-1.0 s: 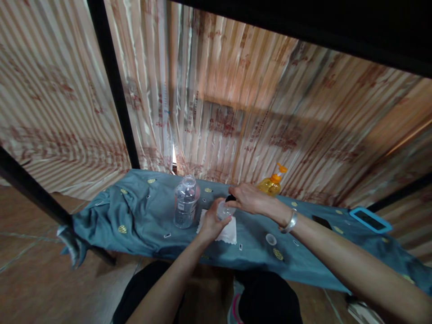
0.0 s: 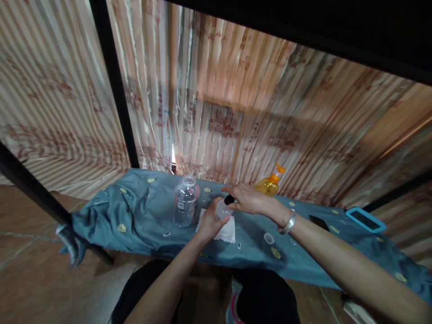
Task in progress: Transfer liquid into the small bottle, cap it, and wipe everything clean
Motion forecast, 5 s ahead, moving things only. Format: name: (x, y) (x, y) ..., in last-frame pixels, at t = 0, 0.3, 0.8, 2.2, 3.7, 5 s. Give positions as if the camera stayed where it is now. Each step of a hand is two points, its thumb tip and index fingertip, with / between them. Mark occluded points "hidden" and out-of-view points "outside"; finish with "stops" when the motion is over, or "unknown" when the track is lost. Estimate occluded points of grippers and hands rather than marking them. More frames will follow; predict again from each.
large clear water bottle: (185, 202) (185, 202) (185, 202) (185, 202) (193, 196) (190, 198)
white bottle cap: (269, 238) (269, 238) (269, 238) (269, 237) (194, 180) (190, 181)
left hand: (229, 215)/(224, 200) (229, 215)/(224, 200) (229, 215)/(224, 200) (201, 214)/(184, 191) (201, 203)/(185, 184) (198, 203)/(182, 185)
right hand: (225, 206)/(228, 198) (225, 206)/(229, 199) (226, 206)/(231, 201) (263, 237)/(266, 230) (195, 185)/(196, 176) (188, 188)/(192, 183)

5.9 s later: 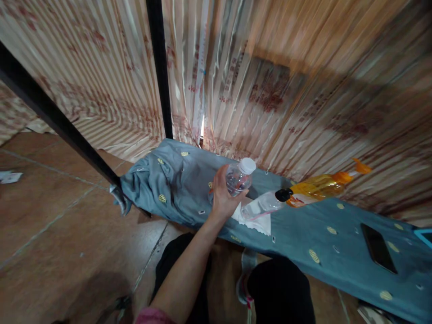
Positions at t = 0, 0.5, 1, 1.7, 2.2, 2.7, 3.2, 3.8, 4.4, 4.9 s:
small clear bottle with pink label: (262, 205) (262, 205) (262, 205) (262, 205) (262, 205) (259, 203) (262, 200) (274, 205) (276, 208) (275, 208)
black bottle cap: (283, 194) (283, 194) (283, 194) (283, 194) (283, 194) (269, 188) (270, 185) (280, 192) (290, 199) (289, 197)
large clear water bottle: (236, 181) (237, 180) (235, 182) (230, 181) (227, 183) stops
white tissue: (254, 218) (254, 218) (254, 218) (254, 218) (254, 218) (253, 219) (273, 212) (291, 205) (298, 218) (293, 214)
left hand: (245, 190)/(229, 166) (249, 188)/(232, 165) (243, 191)/(228, 166) (242, 189)/(224, 165) (239, 192)/(214, 162) (263, 211)/(252, 186) (269, 209)/(260, 196) (285, 219)/(276, 203) stops

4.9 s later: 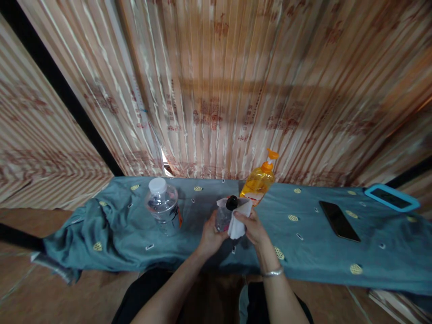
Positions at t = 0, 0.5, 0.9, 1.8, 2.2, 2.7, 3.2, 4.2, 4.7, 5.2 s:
small clear bottle with pink label: (224, 219) (227, 219) (230, 221) (234, 220) (239, 224) (235, 219) (236, 223) (236, 232) (236, 221) (231, 221)
black bottle cap: (232, 202) (233, 204) (237, 200) (242, 202) (248, 207) (239, 204) (238, 204) (241, 205) (242, 205) (233, 202)
white tissue: (238, 220) (238, 203) (242, 204) (254, 208) (259, 210) (241, 219) (243, 219) (246, 219) (246, 228) (239, 236)
left hand: (234, 229)/(227, 213) (233, 231)/(228, 214) (239, 237)/(226, 210) (245, 231)/(235, 212) (245, 235)/(239, 215) (238, 226)/(236, 216) (241, 235)/(234, 215) (243, 238)/(235, 222) (240, 237)/(234, 217) (230, 236)/(229, 216)
right hand: (233, 205)/(230, 204) (234, 194)/(230, 195) (229, 203)/(233, 195) unknown

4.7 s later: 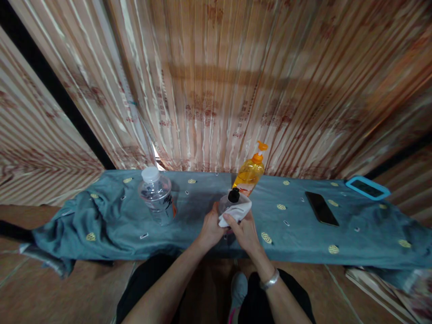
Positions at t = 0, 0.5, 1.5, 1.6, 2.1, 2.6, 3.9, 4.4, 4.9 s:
small clear bottle with pink label: (228, 211) (223, 210) (217, 216) (213, 211) (211, 212) (202, 207) (224, 201) (250, 199) (251, 195)
black bottle cap: (234, 195) (225, 192) (217, 200) (214, 194) (208, 187) (203, 186) (224, 181) (252, 184) (259, 177)
white tissue: (236, 212) (230, 221) (222, 232) (222, 227) (226, 221) (204, 246) (216, 226) stops
left hand: (231, 224)/(226, 207) (222, 224)/(221, 206) (223, 217)/(214, 202) (221, 213)/(212, 198) (217, 205)/(206, 194) (212, 200)/(199, 188) (232, 197)/(219, 186) (260, 204)/(246, 186) (253, 216)/(242, 195)
right hand: (225, 214)/(229, 206) (221, 219)/(221, 214) (211, 227)/(211, 217) (211, 223)/(211, 214) (222, 207)/(212, 207) (203, 218)/(194, 224) (224, 215)/(229, 204) (243, 205)/(247, 202) (245, 197)/(250, 196)

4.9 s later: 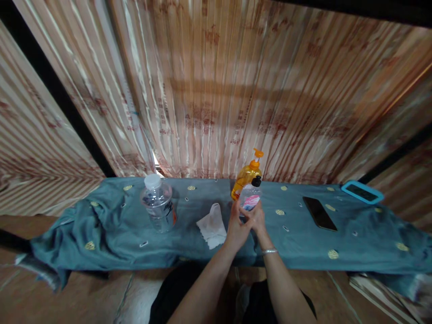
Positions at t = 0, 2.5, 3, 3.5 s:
small clear bottle with pink label: (249, 200) (239, 203) stops
large clear water bottle: (159, 206) (174, 206) (183, 211) (189, 222)
white bottle cap: (153, 181) (171, 185) hidden hidden
white tissue: (213, 226) (179, 210) (184, 205) (194, 204)
left hand: (252, 221)/(241, 200) (183, 216)/(172, 205) (188, 225)/(180, 205) (193, 229)/(185, 207)
right hand: (244, 203)/(249, 202) (196, 199)/(177, 205) (177, 199)/(184, 189) (181, 195)/(182, 193)

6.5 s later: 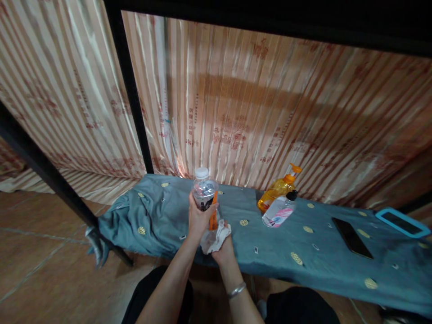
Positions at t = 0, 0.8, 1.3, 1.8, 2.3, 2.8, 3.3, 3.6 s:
large clear water bottle: (205, 202) (212, 204) (187, 197) stops
white bottle cap: (202, 173) (215, 181) (189, 176) stops
white tissue: (218, 237) (223, 228) (258, 229) (247, 220) (216, 238) (274, 241) (233, 221) (233, 201)
left hand: (216, 203)/(197, 189) (215, 216)/(201, 193) (194, 205)/(177, 189) (196, 205)/(172, 191) (201, 213)/(181, 195) (234, 246)/(236, 237) (235, 270)/(244, 258) (236, 275)/(245, 258)
right hand: (218, 216)/(209, 216) (221, 218)/(217, 221) (246, 229)/(252, 222) (235, 221)/(240, 214) (205, 252)/(205, 238) (268, 239)/(265, 235) (224, 228)/(224, 217) (231, 205)/(234, 197)

